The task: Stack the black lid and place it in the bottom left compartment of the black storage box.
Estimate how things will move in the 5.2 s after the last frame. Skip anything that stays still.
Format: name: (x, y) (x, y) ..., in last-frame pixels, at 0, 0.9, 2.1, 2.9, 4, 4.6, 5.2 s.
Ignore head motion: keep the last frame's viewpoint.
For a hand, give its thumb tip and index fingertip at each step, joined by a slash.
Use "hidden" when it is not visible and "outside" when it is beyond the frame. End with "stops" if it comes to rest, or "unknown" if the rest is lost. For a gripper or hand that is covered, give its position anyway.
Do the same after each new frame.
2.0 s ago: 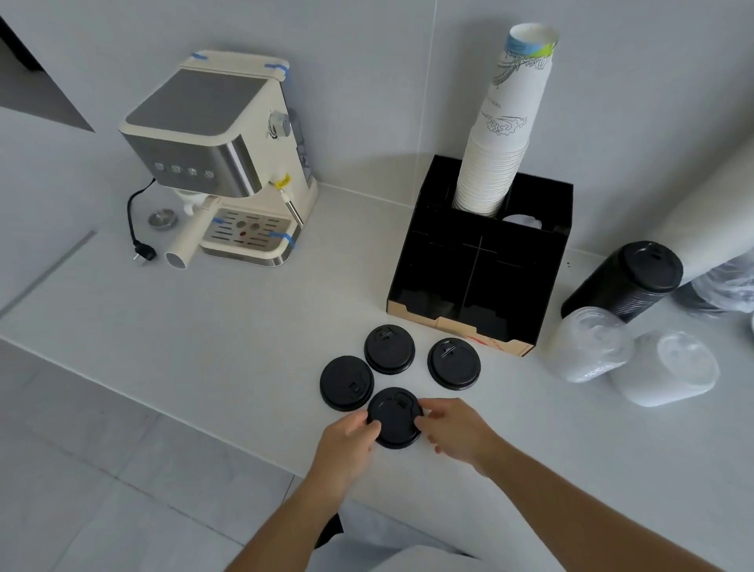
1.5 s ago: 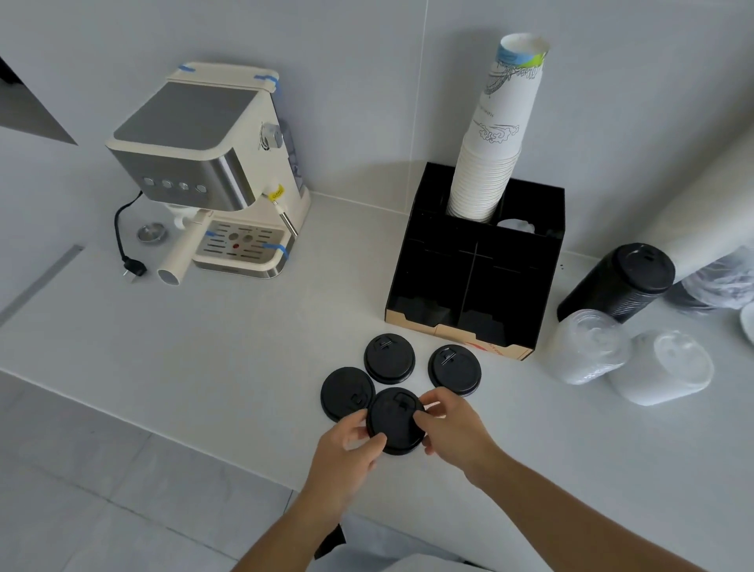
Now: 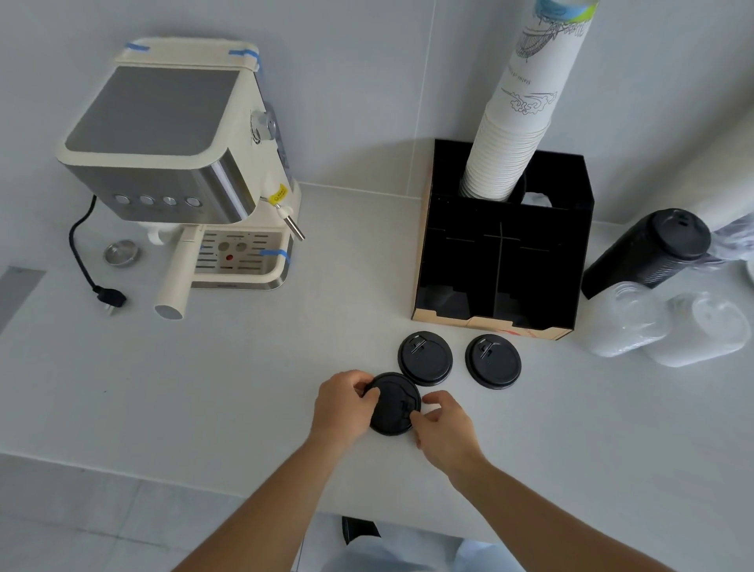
black plastic lid: (392, 403) (394, 422) (447, 401) (428, 354) (440, 377) (510, 378) (503, 356)
left hand: (375, 387)/(374, 380) (380, 407)/(378, 397) (421, 397)/(424, 396) (403, 355)/(388, 379) (415, 371)/(416, 389) (486, 381)/(478, 374) (480, 361)/(477, 379)
right hand: (417, 412)/(419, 404) (423, 412)/(416, 407) (459, 378)/(453, 365) (447, 336)/(440, 331) (460, 378)/(458, 360) (527, 367)/(523, 355) (518, 350)/(511, 339)

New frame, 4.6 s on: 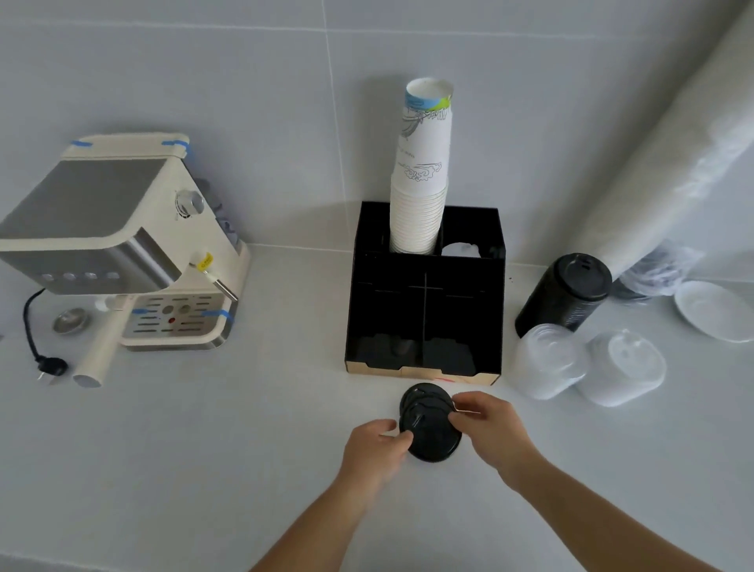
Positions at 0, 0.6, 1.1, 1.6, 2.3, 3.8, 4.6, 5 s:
black plastic lid: (430, 429) (429, 409) (426, 416) (425, 416) (421, 423) (386, 334) stops
left hand: (410, 433)/(406, 425) (411, 412)/(405, 431) (410, 414)/(406, 423) (407, 404)/(409, 405) (405, 420)/(407, 430) (369, 349)/(366, 341) (361, 308)/(367, 327) (359, 294)/(366, 319)
right hand: (452, 416)/(448, 403) (449, 398)/(443, 387) (446, 397)/(444, 398) (445, 393)/(440, 400) (441, 402)/(435, 408) (399, 313)/(398, 310) (379, 281)/(393, 303) (382, 285)/(393, 307)

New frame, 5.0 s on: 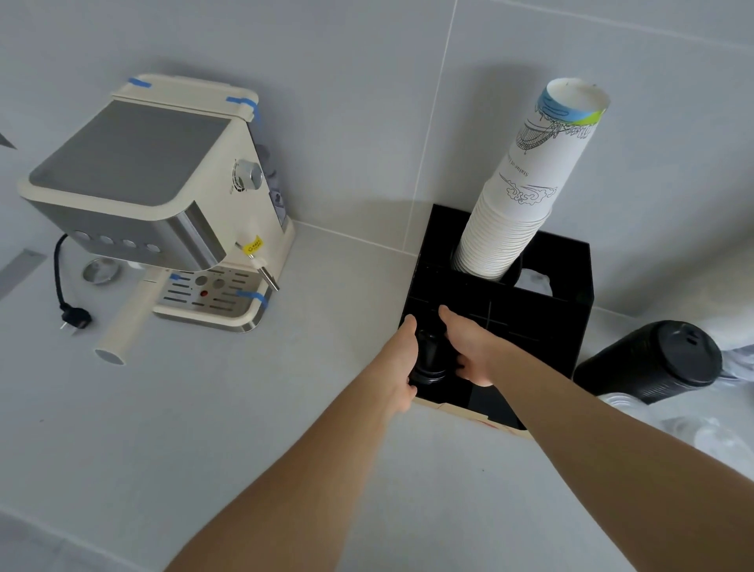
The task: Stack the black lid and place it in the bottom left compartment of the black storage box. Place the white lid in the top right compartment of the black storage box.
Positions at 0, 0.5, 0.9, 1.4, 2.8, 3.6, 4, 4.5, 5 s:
stack of white lids: (710, 441) (710, 441) (710, 441) (710, 441) (710, 441) (717, 459) (746, 478) outside outside
left hand: (415, 315)/(413, 340) (408, 315)/(407, 343) (376, 346)/(395, 358) (364, 356)/(391, 360) (691, 509)/(671, 507) (721, 461)/(724, 458) (729, 489)/(724, 482) outside outside/(723, 431)
right hand: (439, 306)/(441, 328) (441, 307)/(442, 333) (481, 318)/(458, 338) (592, 388)/(547, 386) outside (732, 459)/(712, 453) outside/(749, 460) outside outside

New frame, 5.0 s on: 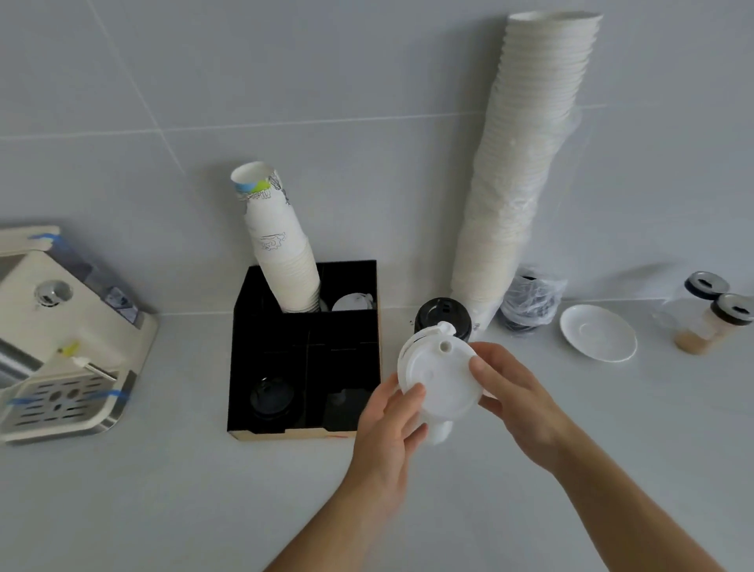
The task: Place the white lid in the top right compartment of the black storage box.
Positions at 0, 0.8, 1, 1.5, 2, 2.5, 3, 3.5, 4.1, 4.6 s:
stack of white lids: (438, 374) (336, 283) (336, 269) (344, 266) (347, 272) (348, 279) (349, 283) stops
left hand: (428, 393)/(424, 370) (322, 297)/(318, 283) (322, 270)/(323, 267) (333, 255)/(331, 257) (334, 257)/(333, 263) (339, 273)/(336, 272) (341, 286)/(330, 277) (342, 289)/(337, 285) (342, 288)/(332, 278) (342, 323)/(345, 312)
right hand: (470, 362)/(452, 352) (341, 277)/(350, 259) (348, 252)/(358, 233) (359, 248)/(357, 232) (358, 255)/(359, 239) (357, 261)/(360, 255) (362, 273)/(361, 261) (359, 276)/(361, 263) (364, 276)/(363, 267) (414, 270)/(408, 265)

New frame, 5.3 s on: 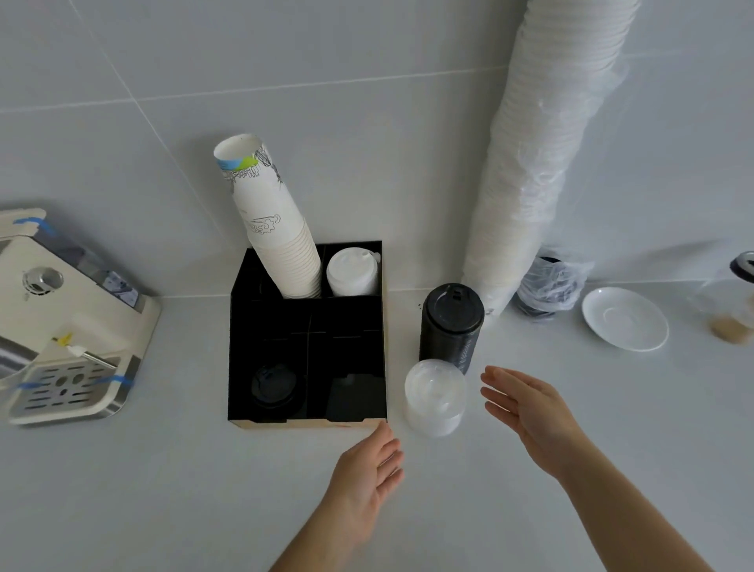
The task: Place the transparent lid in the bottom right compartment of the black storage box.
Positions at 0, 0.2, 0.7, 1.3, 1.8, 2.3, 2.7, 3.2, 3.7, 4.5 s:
stack of transparent lids: (435, 396) (435, 396) (434, 395) (444, 406) (420, 419) (350, 413) (329, 378) (338, 375) (338, 374) (353, 367)
left hand: (391, 428)/(397, 436) (414, 412)/(406, 421) (427, 390)/(413, 398) (437, 409)/(432, 414) (392, 424)/(388, 422) (325, 437)/(331, 430) (315, 390)/(322, 391) (314, 374)/(327, 377) (332, 380)/(333, 386) (357, 364)/(351, 372)
right hand: (492, 375)/(485, 372) (479, 380)/(474, 382) (452, 380)/(448, 377) (462, 395)/(454, 388) (440, 415)/(429, 402) (360, 402)/(358, 390) (339, 355)/(331, 351) (346, 355)/(346, 354) (368, 360)/(356, 358) (372, 368)/(364, 356)

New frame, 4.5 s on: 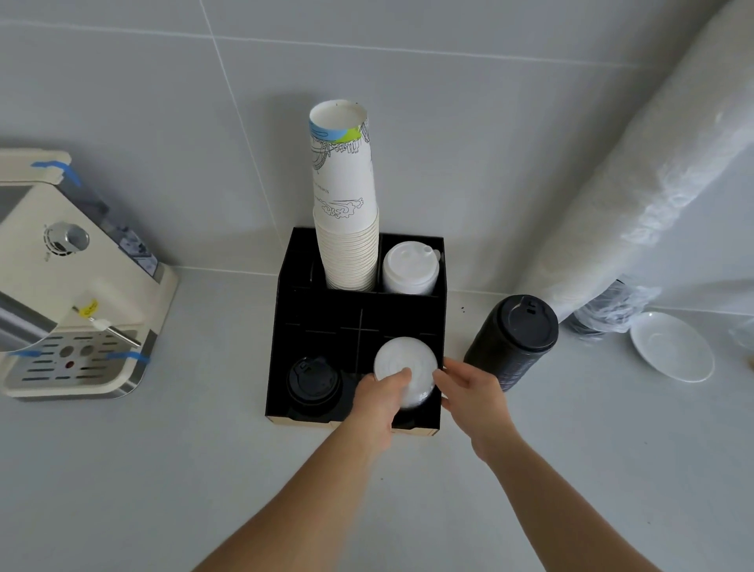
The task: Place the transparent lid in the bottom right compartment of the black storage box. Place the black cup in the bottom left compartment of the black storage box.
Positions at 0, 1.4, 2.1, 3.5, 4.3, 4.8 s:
black ribbed cup with lid: (514, 340) (514, 340) (511, 343) (550, 374) (555, 381) (552, 384)
left hand: (415, 369)/(398, 374) (493, 368)/(483, 365) (511, 332)/(511, 331) (499, 351)/(490, 386) (524, 380)/(518, 393) (504, 390)/(509, 402)
right hand: (436, 377)/(425, 362) (581, 342)/(570, 333) (541, 324)/(535, 313) (578, 360)/(569, 346) (585, 359)/(579, 342) (591, 364)/(579, 344)

